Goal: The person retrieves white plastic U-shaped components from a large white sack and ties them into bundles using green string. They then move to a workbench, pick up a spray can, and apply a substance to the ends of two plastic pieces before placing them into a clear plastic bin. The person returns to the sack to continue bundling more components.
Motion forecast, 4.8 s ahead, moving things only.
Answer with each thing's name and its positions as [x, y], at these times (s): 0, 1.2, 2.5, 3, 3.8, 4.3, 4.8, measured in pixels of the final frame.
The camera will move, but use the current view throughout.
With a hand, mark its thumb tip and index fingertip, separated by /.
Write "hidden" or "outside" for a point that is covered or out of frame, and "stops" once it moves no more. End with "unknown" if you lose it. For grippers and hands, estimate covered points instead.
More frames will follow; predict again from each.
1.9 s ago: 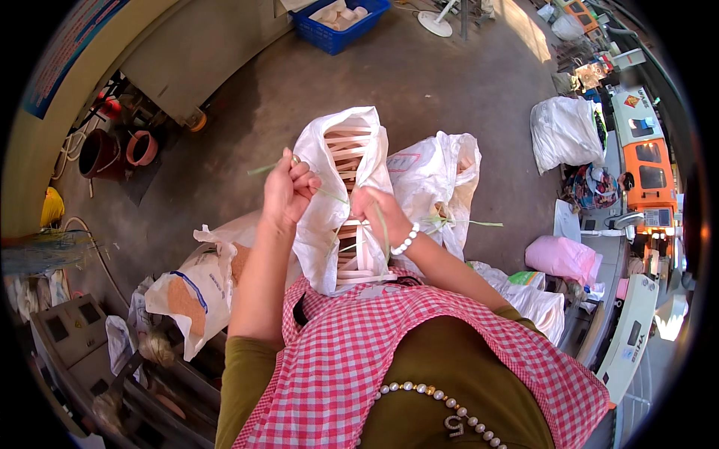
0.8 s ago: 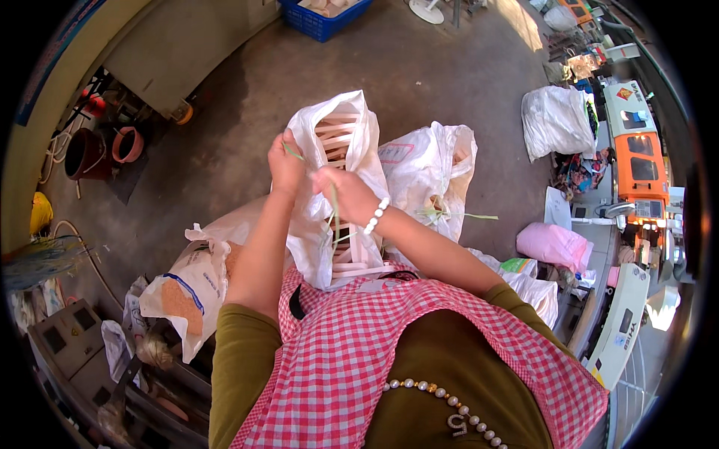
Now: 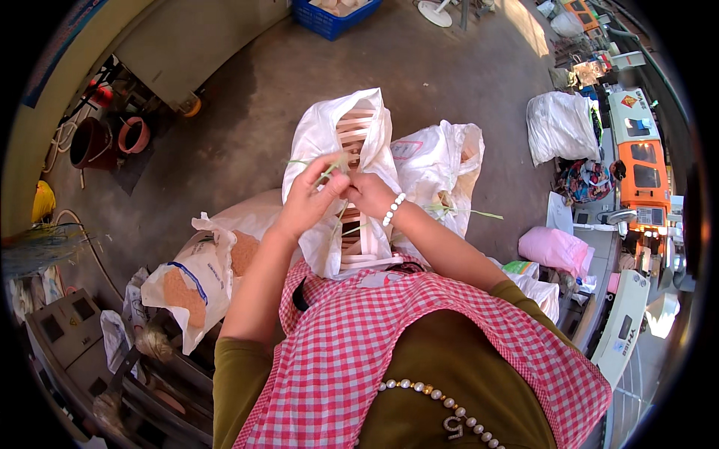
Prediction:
green string: [330, 172] [347, 206] [360, 232] [377, 258] hidden hidden hidden
narrow white sack of plastic frames: [340, 180] [341, 176] [345, 216] [328, 222] [512, 196] [512, 196] hidden
large white sack of plastic frames with green print: [534, 297] [534, 297] [534, 297] [534, 297] [534, 297] [534, 297] [526, 322]
left hand: [346, 186]/[341, 155] [355, 172]/[358, 162] [328, 158]/[327, 156] [309, 147]/[310, 146] [522, 206]/[526, 204] [528, 275]/[526, 271] [540, 286]/[541, 271]
right hand: [340, 191]/[345, 192] [365, 177]/[362, 176] [357, 198]/[359, 195] [418, 230]/[419, 224] [440, 339]/[440, 337] [484, 351]/[477, 350] [500, 364]/[493, 369]

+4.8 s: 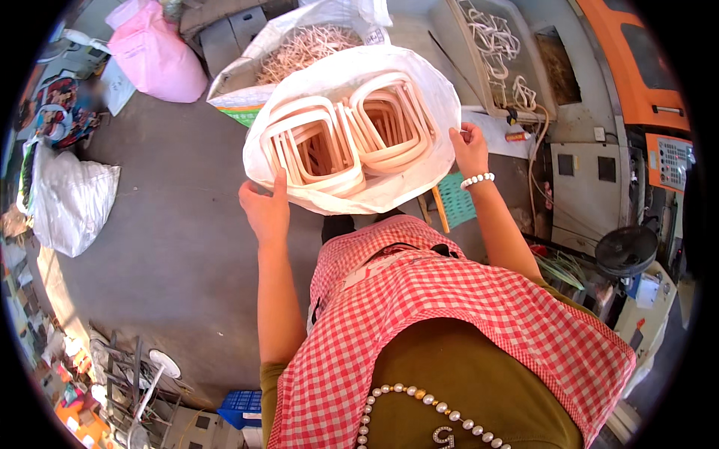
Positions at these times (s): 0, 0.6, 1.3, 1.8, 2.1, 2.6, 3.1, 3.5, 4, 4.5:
large white sack of plastic frames with green print: [352, 129] [347, 141] [345, 147] [330, 121] [322, 106] [320, 111] [324, 143] [326, 142] [288, 150] [288, 150]
small wooden stool with teal woven seat: [454, 201] [454, 201] [454, 201] [454, 201] [454, 201] [454, 201] [454, 201] [454, 201] [454, 201] [465, 187]
left hand: [280, 176]/[250, 183] [331, 201]/[335, 183] [240, 170]/[248, 169] [208, 159]/[220, 153] [191, 138]/[205, 128] [179, 148]/[192, 141] [208, 169]/[211, 171] [320, 150]/[313, 141] [424, 91]/[415, 89] [499, 96]/[499, 93]
right hand: [451, 130]/[459, 127] [445, 139]/[443, 136] [441, 105]/[435, 112] [435, 73]/[429, 76] [438, 54]/[431, 58] [435, 60]/[427, 65] [425, 99]/[428, 104] [400, 161]/[407, 145] [493, 151]/[491, 149] [508, 177]/[506, 177]

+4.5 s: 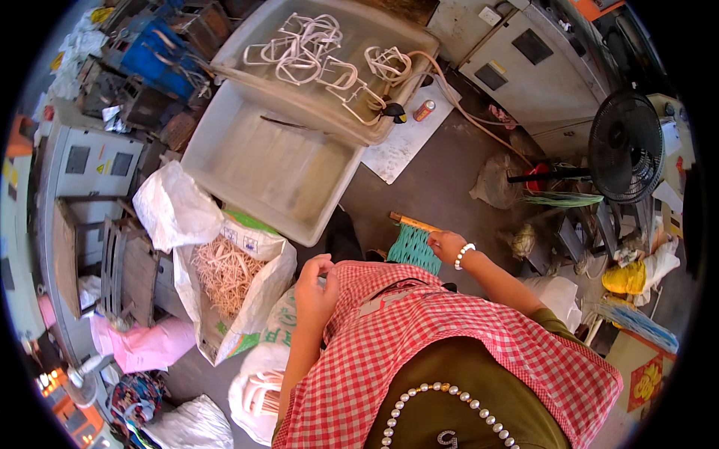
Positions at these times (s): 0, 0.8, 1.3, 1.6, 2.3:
small wooden stool with teal woven seat: [416, 245] [424, 230] stops
long thin metal rod: [299, 126] [299, 126] [295, 124] [302, 129] [327, 85]
left hand: [332, 270]/[329, 266] [343, 231]/[332, 229] [386, 221]/[363, 230] [390, 228]/[368, 238] [389, 224]/[369, 233]
right hand: [433, 245]/[432, 243] [388, 156]/[390, 159] [346, 150]/[345, 142] [344, 161]/[346, 159] [366, 114]/[370, 116]

